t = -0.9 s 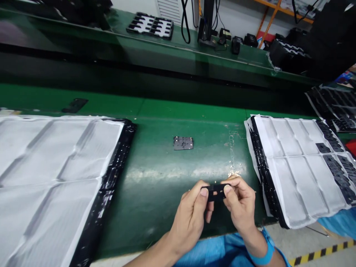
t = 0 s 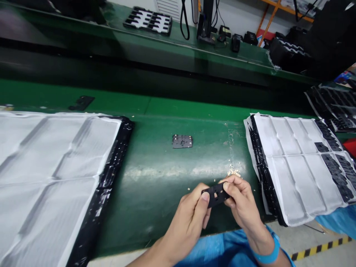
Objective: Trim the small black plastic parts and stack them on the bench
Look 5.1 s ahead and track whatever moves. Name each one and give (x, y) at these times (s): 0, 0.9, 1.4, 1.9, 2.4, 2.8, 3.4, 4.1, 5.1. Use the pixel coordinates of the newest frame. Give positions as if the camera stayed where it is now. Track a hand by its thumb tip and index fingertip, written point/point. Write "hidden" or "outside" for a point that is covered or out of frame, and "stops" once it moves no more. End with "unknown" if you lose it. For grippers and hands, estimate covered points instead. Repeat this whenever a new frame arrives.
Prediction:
small black plastic part: (215, 195) (210, 196) (181, 157) (182, 148) hidden hidden hidden hidden hidden
small black plastic part: (82, 103) (82, 103) (82, 103) (82, 103) (106, 101) (170, 133) (201, 191) (209, 189) (227, 181)
left hand: (210, 192)/(212, 210) (202, 188)/(201, 210) (176, 155)/(177, 156) (165, 131)/(165, 129) (124, 101)/(106, 102) (179, 137)/(173, 141) (205, 187)/(199, 202) (207, 190)/(202, 203) (217, 186)/(212, 197)
right hand: (223, 183)/(221, 189) (218, 188)/(216, 195) (202, 181)/(202, 178) (204, 185)/(202, 194) (210, 188)/(204, 194) (213, 181)/(212, 169) (212, 180)/(207, 185) (214, 181)/(209, 186) (224, 179)/(219, 183)

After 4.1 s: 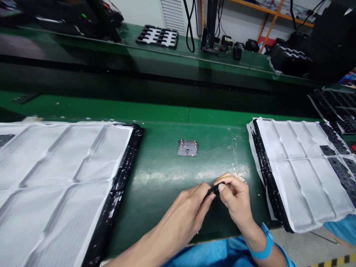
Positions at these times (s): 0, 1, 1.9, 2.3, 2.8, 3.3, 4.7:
small black plastic part: (214, 190) (228, 184) (234, 185) (232, 184) (231, 186) (228, 185) (238, 181)
left hand: (212, 193)/(207, 206) (221, 189)/(216, 201) (225, 190)/(220, 201) (225, 188)/(224, 194) (224, 183)/(230, 194) (220, 181)/(227, 193) (225, 183)/(233, 187)
right hand: (218, 184)/(214, 190) (228, 182)/(223, 187) (233, 188)/(226, 189) (233, 183)/(229, 185) (236, 187)/(232, 190) (234, 189)/(230, 192) (243, 184)/(240, 188)

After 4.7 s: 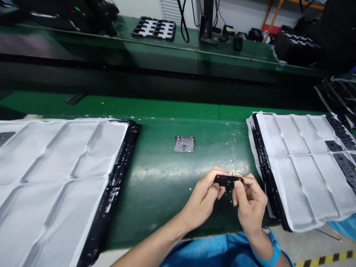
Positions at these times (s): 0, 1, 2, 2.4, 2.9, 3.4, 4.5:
small black plastic part: (229, 181) (224, 178) (220, 182) (219, 183) (217, 184) (217, 186) (216, 194)
left hand: (220, 180)/(229, 184) (219, 175)/(221, 170) (213, 177)/(219, 176) (212, 178)/(218, 177) (210, 175)/(217, 180) (211, 181)/(216, 184) (209, 192)/(217, 190)
right hand: (239, 182)/(236, 186) (233, 182)/(230, 175) (228, 184)/(224, 177) (228, 185)/(224, 178) (225, 190)/(221, 181) (227, 183)/(222, 184) (225, 183)/(221, 189)

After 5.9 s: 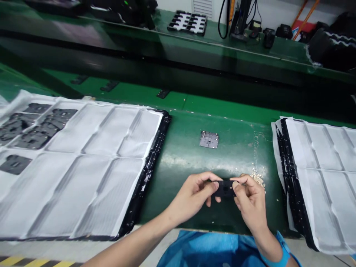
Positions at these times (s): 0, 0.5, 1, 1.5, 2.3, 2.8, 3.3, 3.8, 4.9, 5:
small black plastic part: (225, 188) (207, 143) hidden hidden hidden hidden hidden hidden hidden hidden
stack of black plastic parts: (209, 139) (209, 139) (206, 138) (281, 150) (354, 154) (345, 157) (351, 158) (351, 157) (354, 159) (354, 159)
left hand: (222, 184)/(224, 189) (202, 141)/(203, 138) (206, 143)/(202, 135) (287, 155)/(271, 146) outside outside outside (355, 156)/outside (355, 153)/(354, 146) (355, 153)/(353, 146)
right hand: (232, 182)/(230, 186) (219, 155)/(217, 142) (204, 140)/(208, 134) (264, 154)/(271, 153) unknown

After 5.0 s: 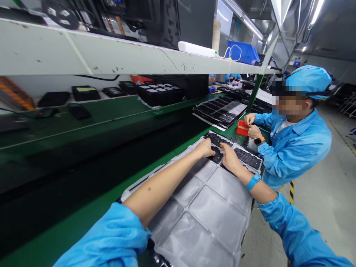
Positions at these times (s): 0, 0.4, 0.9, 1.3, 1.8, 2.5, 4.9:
right hand: (223, 156)/(217, 144) (221, 157)/(215, 160) (220, 158)/(215, 160) (220, 157)/(215, 158) (226, 156)/(217, 155) (223, 156)/(215, 155) unknown

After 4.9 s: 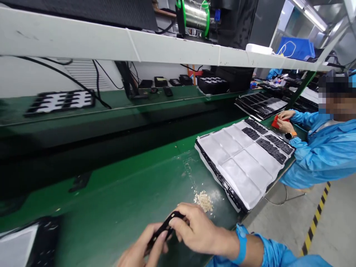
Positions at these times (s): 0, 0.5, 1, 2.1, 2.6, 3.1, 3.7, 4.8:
small black plastic part: (165, 227) (175, 215) (170, 222) (170, 221) (173, 219) (171, 220) (170, 222) (170, 225)
right hand: (168, 223)/(174, 227) (181, 208)/(177, 215) (175, 208)/(171, 220) (177, 219)/(170, 220) (181, 213)/(177, 220) (178, 213)/(173, 224) (179, 216)/(172, 227) (179, 220)/(172, 235)

